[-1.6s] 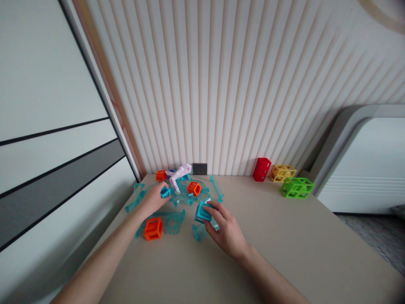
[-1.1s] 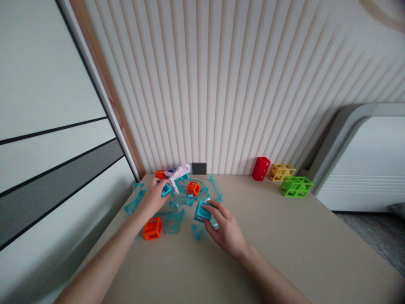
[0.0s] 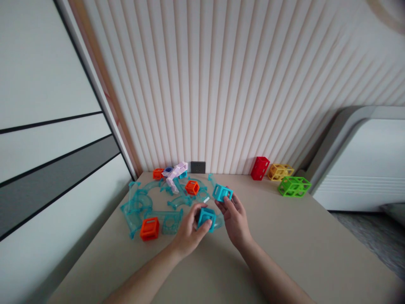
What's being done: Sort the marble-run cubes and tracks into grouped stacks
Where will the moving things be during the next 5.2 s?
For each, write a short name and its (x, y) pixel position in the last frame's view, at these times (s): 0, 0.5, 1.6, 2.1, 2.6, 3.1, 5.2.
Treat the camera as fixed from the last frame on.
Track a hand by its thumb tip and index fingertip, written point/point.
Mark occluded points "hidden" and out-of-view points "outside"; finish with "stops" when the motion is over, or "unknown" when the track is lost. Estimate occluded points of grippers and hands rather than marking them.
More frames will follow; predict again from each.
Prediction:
turquoise marble-run cube: (206, 220) (201, 222) (203, 218) (203, 218) (204, 220) (202, 219) (197, 238)
turquoise marble-run cube: (222, 194) (208, 204) (203, 202) (203, 201) (204, 202) (202, 201) (202, 218)
left hand: (210, 221)/(207, 208) (202, 214)/(205, 208) (197, 208)/(200, 203) (197, 210)/(200, 203) (199, 214)/(199, 203) (196, 210)/(198, 203) (189, 227)/(199, 220)
right hand: (226, 196)/(225, 190) (216, 204)/(206, 203) (209, 211)/(202, 205) (211, 208)/(203, 205) (211, 211)/(202, 207) (209, 212)/(203, 203) (183, 174)/(186, 170)

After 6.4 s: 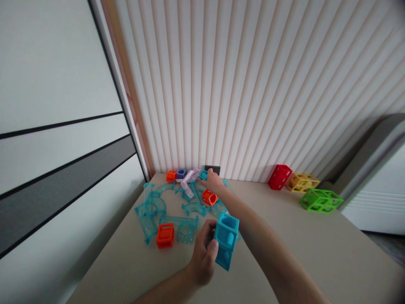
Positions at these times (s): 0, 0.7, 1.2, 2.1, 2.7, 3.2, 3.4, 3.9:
turquoise marble-run cube: (223, 253) (224, 249) (223, 241) (224, 242) (230, 244) (232, 243) (233, 245) (231, 248)
turquoise marble-run cube: (227, 231) (227, 228) (226, 220) (237, 231) (234, 226) (233, 228) stops
turquoise marble-run cube: (204, 175) (205, 169) (231, 185) (247, 219) (237, 207) stops
left hand: (216, 237)/(223, 233) (218, 234)/(222, 229) (216, 224)/(218, 220) (223, 227)/(223, 222) (223, 228)/(224, 218) (225, 232)/(222, 215) (225, 235)/(222, 216) (225, 230)/(223, 217)
right hand: (203, 181)/(207, 174) (207, 175)/(205, 165) (234, 194)/(236, 183) (247, 213)/(244, 207) (240, 219)/(232, 209) (239, 220)/(230, 211) (241, 222)/(230, 212) (240, 220)/(228, 216)

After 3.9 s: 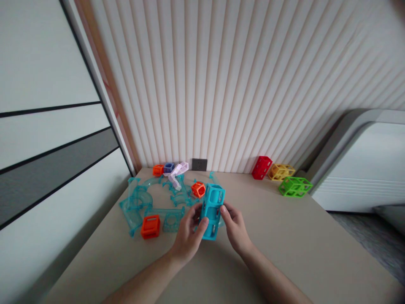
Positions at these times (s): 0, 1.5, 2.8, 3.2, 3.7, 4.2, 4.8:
turquoise marble-run cube: (210, 231) (267, 186) stops
turquoise marble-run cube: (212, 215) (270, 179) stops
turquoise marble-run cube: (215, 196) (273, 171) (276, 173) stops
left hand: (206, 216)/(206, 205) (205, 214)/(204, 208) (205, 215)/(205, 209) (203, 220)/(209, 214) (207, 232)/(214, 222) (207, 230)/(214, 219) (208, 232)/(218, 222)
right hand: (220, 206)/(211, 204) (261, 185)/(269, 182) (263, 188)/(272, 184) (260, 192)/(279, 183) (226, 200)/(221, 189) (229, 198)/(223, 188) (227, 200)/(219, 191)

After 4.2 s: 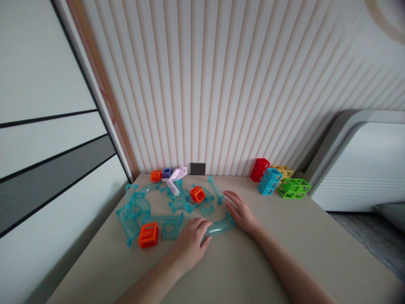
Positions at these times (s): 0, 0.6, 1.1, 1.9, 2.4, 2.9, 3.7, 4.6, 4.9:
wavy translucent teal track: (217, 228) (219, 230) (220, 231) (218, 229) (218, 228) (217, 224) (221, 181) (222, 185) (222, 185)
straight translucent teal track: (215, 190) (215, 190) (220, 192) (217, 213) (216, 232) (227, 254) (224, 237) (223, 245) (223, 245)
left hand: (207, 236)/(214, 225) (208, 238)/(218, 227) (208, 240)/(218, 229) (205, 224)/(198, 201) (201, 239)/(205, 227) (210, 260)/(215, 245) (215, 245)/(219, 234) (219, 250)/(220, 239) (219, 252)/(220, 241)
right hand: (228, 202)/(222, 192) (226, 204)/(218, 195) (226, 204)/(228, 199) (232, 206)/(228, 205) (224, 231)/(217, 217) (221, 231)/(214, 218) (222, 184)/(221, 181) (192, 193)/(191, 198) (198, 194)/(192, 192)

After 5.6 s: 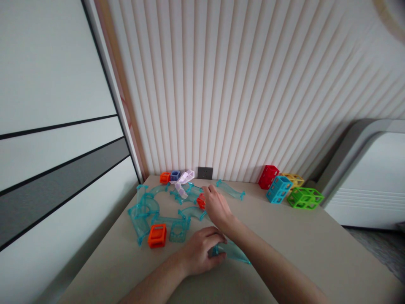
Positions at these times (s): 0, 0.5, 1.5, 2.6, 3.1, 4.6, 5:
straight translucent teal track: (197, 192) (205, 191) (212, 192) (223, 194) (222, 198) (231, 212) (228, 226)
left hand: (226, 257)/(228, 246) (226, 256)/(228, 246) (225, 254)/(226, 245) (225, 254)/(226, 244) (224, 255)/(227, 245) (221, 254)/(221, 238) (208, 220)/(208, 213)
right hand: (207, 199)/(202, 193) (214, 194)/(209, 191) (223, 194)/(216, 191) (236, 195)/(230, 194) (235, 197)/(230, 194) (251, 218)/(240, 211) (248, 236)/(234, 232)

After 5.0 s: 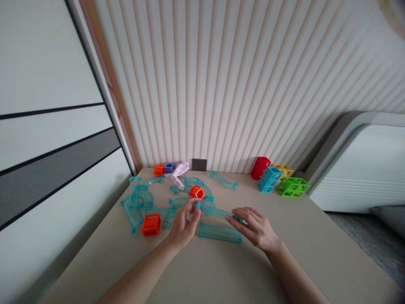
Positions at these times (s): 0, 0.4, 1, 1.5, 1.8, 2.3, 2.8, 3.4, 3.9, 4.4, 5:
straight translucent teal track: (219, 214) (218, 210) (221, 225) (220, 228) (219, 224) (218, 220) (218, 220) (220, 221) stops
left hand: (200, 209)/(201, 202) (202, 214)/(201, 199) (204, 231)/(207, 215) (205, 236)/(207, 218) (205, 238)/(209, 216) (203, 230)/(206, 209) (201, 230)/(205, 208) (203, 232)/(205, 211) (202, 232)/(205, 213) (204, 231)/(205, 212) (203, 232)/(205, 205)
right hand: (238, 222)/(225, 219) (234, 219)/(233, 199) (237, 233)/(232, 225) (234, 243)/(229, 218) (232, 234)/(229, 214) (236, 230)/(232, 209) (234, 232)/(231, 214) stops

